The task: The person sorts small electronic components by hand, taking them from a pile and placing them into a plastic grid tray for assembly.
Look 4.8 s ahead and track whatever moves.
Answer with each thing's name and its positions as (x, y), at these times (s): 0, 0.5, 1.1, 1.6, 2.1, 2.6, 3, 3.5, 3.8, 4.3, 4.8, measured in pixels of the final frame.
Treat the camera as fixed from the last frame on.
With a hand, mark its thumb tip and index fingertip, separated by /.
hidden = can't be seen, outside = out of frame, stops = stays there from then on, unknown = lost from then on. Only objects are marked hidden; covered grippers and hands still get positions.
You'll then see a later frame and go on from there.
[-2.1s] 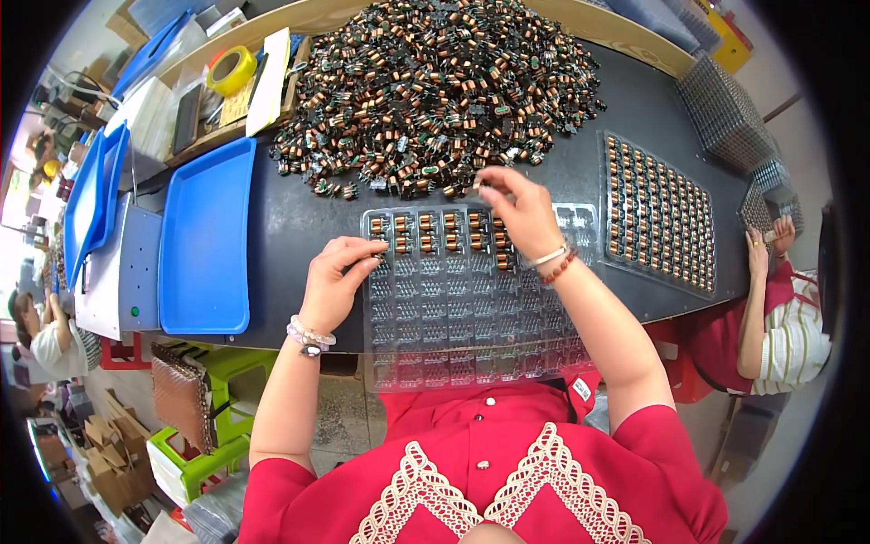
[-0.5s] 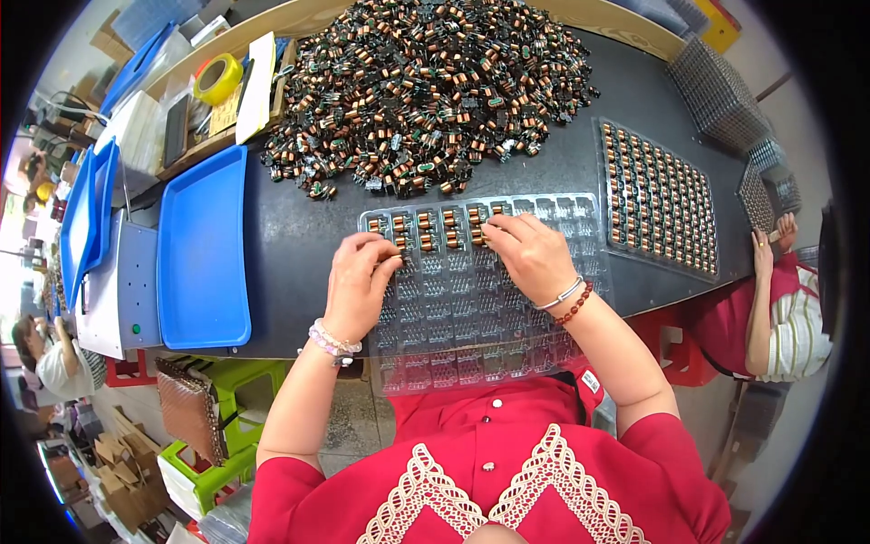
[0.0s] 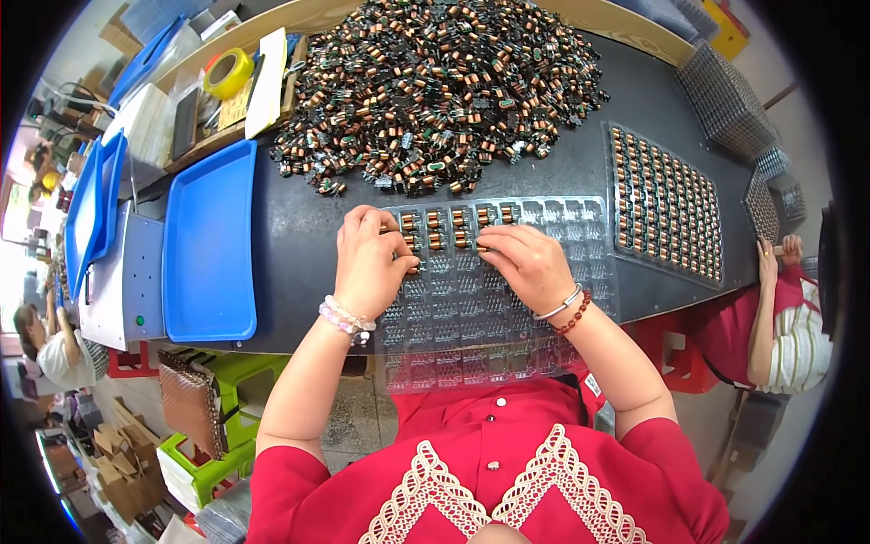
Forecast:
copper coil component: hidden (333, 190) (321, 195) (332, 204) (436, 256) (439, 264) stops
copper coil component: hidden hidden hidden (367, 203) (367, 203) (367, 203) (362, 201) (356, 199) (377, 266) (390, 284) (390, 290)
copper coil component: (483, 249) (502, 251) (490, 258) stops
copper coil component: hidden hidden hidden (471, 200) (475, 253) (463, 262) stops
copper coil component: hidden hidden hidden hidden hidden hidden hidden hidden (479, 172) (478, 220) (469, 253)
left hand: (410, 263)/(402, 260) (329, 194)/(324, 184) (327, 203)/(325, 190) (332, 214)/(327, 200) (427, 259)/(424, 250) (430, 259)/(426, 253) (359, 219)/(363, 192) (362, 208)/(363, 188) (375, 271)/(373, 257) (387, 298)/(391, 289) (324, 187)/(315, 176)
right hand: (488, 255)/(484, 240) (503, 258)/(503, 242) (486, 240)/(484, 228) (475, 203)/(477, 195) (475, 266)/(484, 252) (461, 272)/(469, 254) (466, 270)/(474, 260) (468, 187)/(472, 175) (482, 179)/(473, 165) (477, 233)/(474, 214) (477, 262)/(475, 252)

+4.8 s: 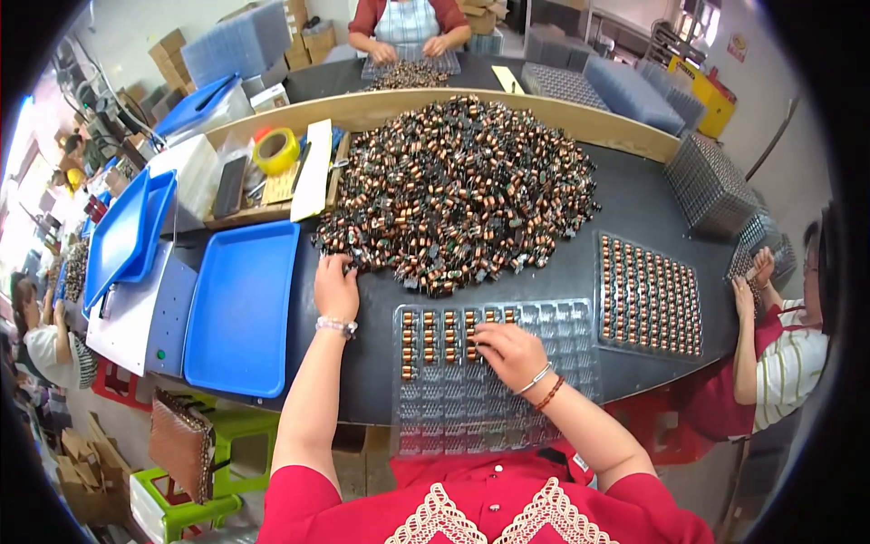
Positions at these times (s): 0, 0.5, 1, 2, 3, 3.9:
copper coil component: (347, 265) (402, 325) (429, 365) stops
copper coil component: hidden hidden (362, 284) (357, 293) (414, 337) (454, 365)
copper coil component: (474, 340) (486, 320) (476, 360) (511, 362) stops
copper coil component: hidden hidden hidden hidden (499, 298) (491, 341)
left hand: (352, 272)/(346, 261) (396, 328)/(395, 304) (423, 365)/(423, 356) (349, 302)/(356, 285) (406, 333)/(413, 331) (401, 302)/(399, 294)
right hand: (481, 347)/(480, 339) (490, 328)/(489, 321) (480, 371)/(478, 364) (515, 369)/(513, 357) (508, 300)/(505, 292) (499, 351)/(496, 344)

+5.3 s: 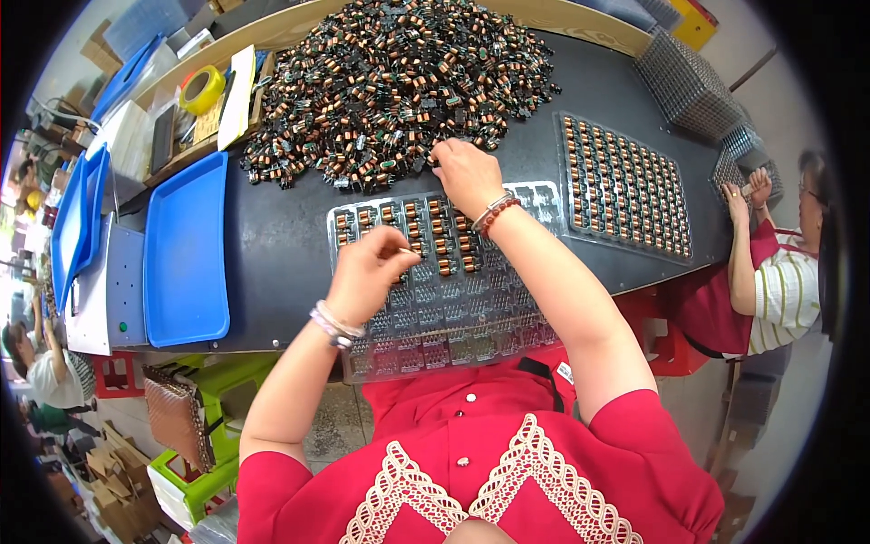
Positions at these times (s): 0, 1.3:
copper coil component: (413, 252) (435, 278)
left hand: (410, 253)/(406, 248) (305, 138)/(284, 144)
right hand: (434, 169)/(436, 157) (394, 198)/(413, 132)

